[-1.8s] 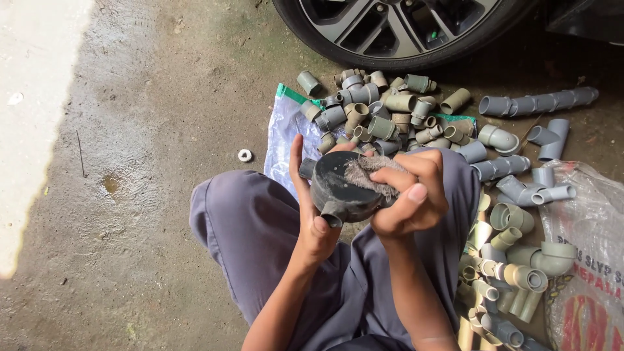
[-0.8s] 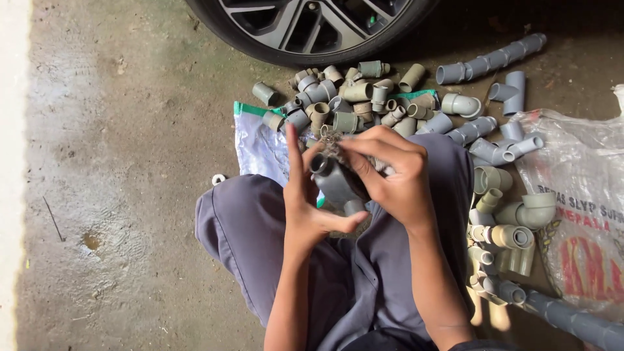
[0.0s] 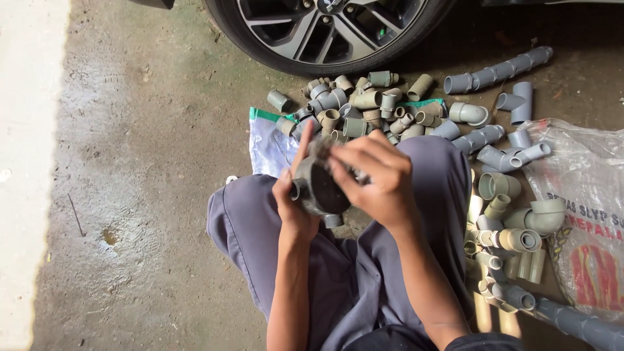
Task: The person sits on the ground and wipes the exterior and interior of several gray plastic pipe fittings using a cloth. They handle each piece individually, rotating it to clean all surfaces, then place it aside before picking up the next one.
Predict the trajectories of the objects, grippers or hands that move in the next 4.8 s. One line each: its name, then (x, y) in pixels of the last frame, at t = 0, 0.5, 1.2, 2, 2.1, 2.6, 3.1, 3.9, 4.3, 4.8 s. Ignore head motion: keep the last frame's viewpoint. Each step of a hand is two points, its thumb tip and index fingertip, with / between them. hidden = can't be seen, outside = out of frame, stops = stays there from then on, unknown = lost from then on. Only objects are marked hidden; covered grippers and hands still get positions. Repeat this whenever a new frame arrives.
round black plastic junction box: (320, 187) (304, 195) (302, 204) (288, 191) (284, 189) (280, 181) (281, 186) (283, 186) (285, 189) (302, 186)
gray cloth rag: (343, 164) (315, 166) (335, 169) (317, 210) (311, 206) (309, 209) (311, 206) (318, 211) (321, 211) (334, 205)
left hand: (282, 169)/(302, 124) (276, 169)/(297, 179) (261, 175)/(317, 151) (243, 186)/(283, 149) (239, 173)/(272, 149) (238, 177)/(271, 143) (240, 183)/(275, 145) (241, 180)/(271, 145) (248, 180)/(279, 145) (264, 175)/(299, 139)
right hand: (328, 158)/(324, 152) (313, 174)/(306, 182) (339, 160)/(332, 156) (310, 203)/(290, 211) (298, 211)/(288, 209) (294, 192)/(290, 197) (295, 196)/(290, 196) (302, 199)/(291, 199) (304, 198)/(297, 199) (318, 191)/(317, 197)

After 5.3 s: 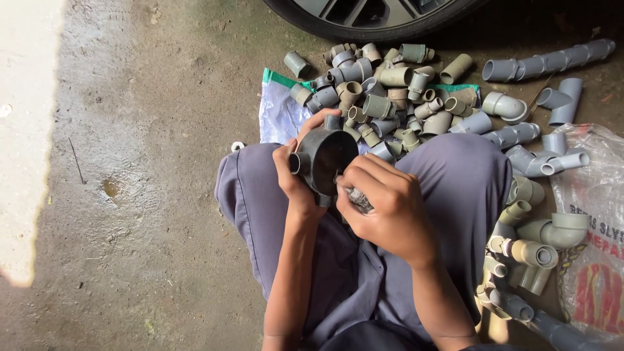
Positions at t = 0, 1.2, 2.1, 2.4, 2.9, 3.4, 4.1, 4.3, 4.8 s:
round black plastic junction box: (327, 161) (342, 160) (352, 158) (361, 149) (347, 167) (347, 161) (341, 171) (333, 168) (328, 159)
gray cloth rag: (359, 199) (372, 179) (384, 181) (387, 179) (398, 180) (379, 172) (417, 179) (400, 187) (377, 182)
left hand: (290, 144)/(333, 111) (316, 135)/(359, 109) (332, 141)/(360, 114) (341, 133)/(367, 107) (315, 133)/(367, 111) (319, 141)/(354, 111) (307, 134)/(366, 115) (294, 132)/(350, 110) (283, 140)/(336, 103)
right hand: (340, 177)/(348, 194) (354, 159)/(347, 160) (367, 167)/(368, 175) (377, 157)/(379, 165) (373, 155)/(369, 158) (369, 149)/(365, 151) (396, 151)/(396, 156) (372, 164)/(370, 167) (356, 158)/(350, 158)

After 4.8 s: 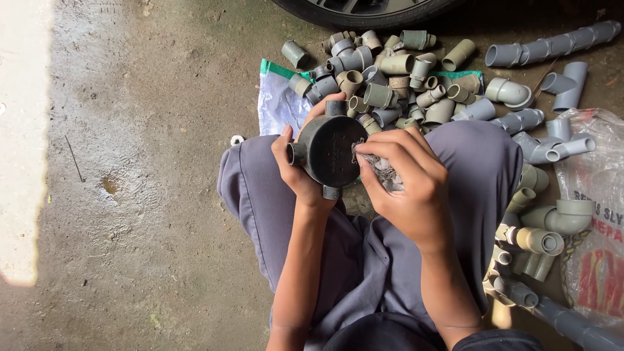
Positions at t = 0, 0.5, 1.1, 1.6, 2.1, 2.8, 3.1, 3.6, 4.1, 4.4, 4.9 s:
round black plastic junction box: (332, 150) (338, 151) (367, 158) (373, 160) (365, 140) (347, 117) (347, 142) (358, 135) (348, 133) (364, 140) (356, 135)
gray cloth rag: (385, 173) (400, 168) (421, 178) (420, 190) (401, 189) (391, 168) (390, 163) (398, 163) (397, 184) (421, 159) (406, 166)
left hand: (286, 132)/(340, 91) (298, 140)/(347, 91) (367, 177)/(373, 113) (361, 169)/(383, 113) (338, 139)/(368, 94) (321, 125)/(327, 84) (300, 119)/(332, 79) (323, 124)/(337, 82) (360, 149)/(330, 91) (388, 160)/(353, 98) (381, 150)/(344, 94)
right hand: (363, 148)/(357, 149) (378, 145)/(374, 146) (390, 158)/(383, 158) (391, 165)/(391, 172) (379, 158)/(373, 161) (369, 156)/(358, 146) (397, 132)/(388, 123) (381, 146)/(376, 126) (379, 160)/(362, 154) (414, 134)/(400, 121) (390, 140)/(374, 134)

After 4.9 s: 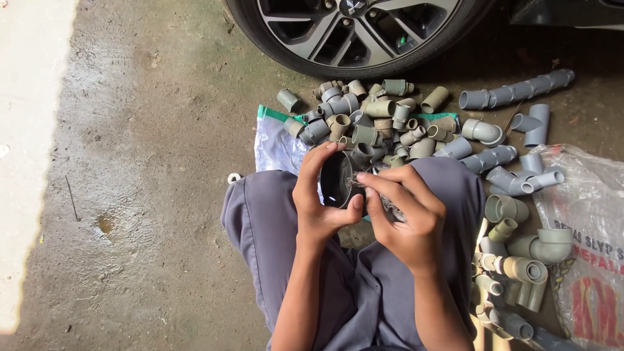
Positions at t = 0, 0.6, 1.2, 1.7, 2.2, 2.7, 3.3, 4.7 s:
round black plastic junction box: (343, 177) (341, 187) (344, 188) (345, 194) (341, 207) (339, 213) (366, 203) (328, 235)
gray cloth rag: (386, 203) (385, 209) (384, 205) (384, 208) (394, 215) (398, 221) (402, 209) (351, 214)
left hand: (365, 190)/(331, 145) (360, 203)/(339, 148) (320, 219)/(341, 142) (307, 209)/(327, 145) (283, 182)/(330, 144) (294, 167)/(349, 138) (322, 185)/(345, 142) (307, 219)/(289, 165)
right hand: (371, 181)/(358, 177) (374, 181)/(359, 179) (380, 187)/(355, 187) (380, 192)/(356, 192) (380, 201)/(363, 200) (385, 194)/(371, 195) (410, 169)/(399, 160) (362, 204)/(342, 206)

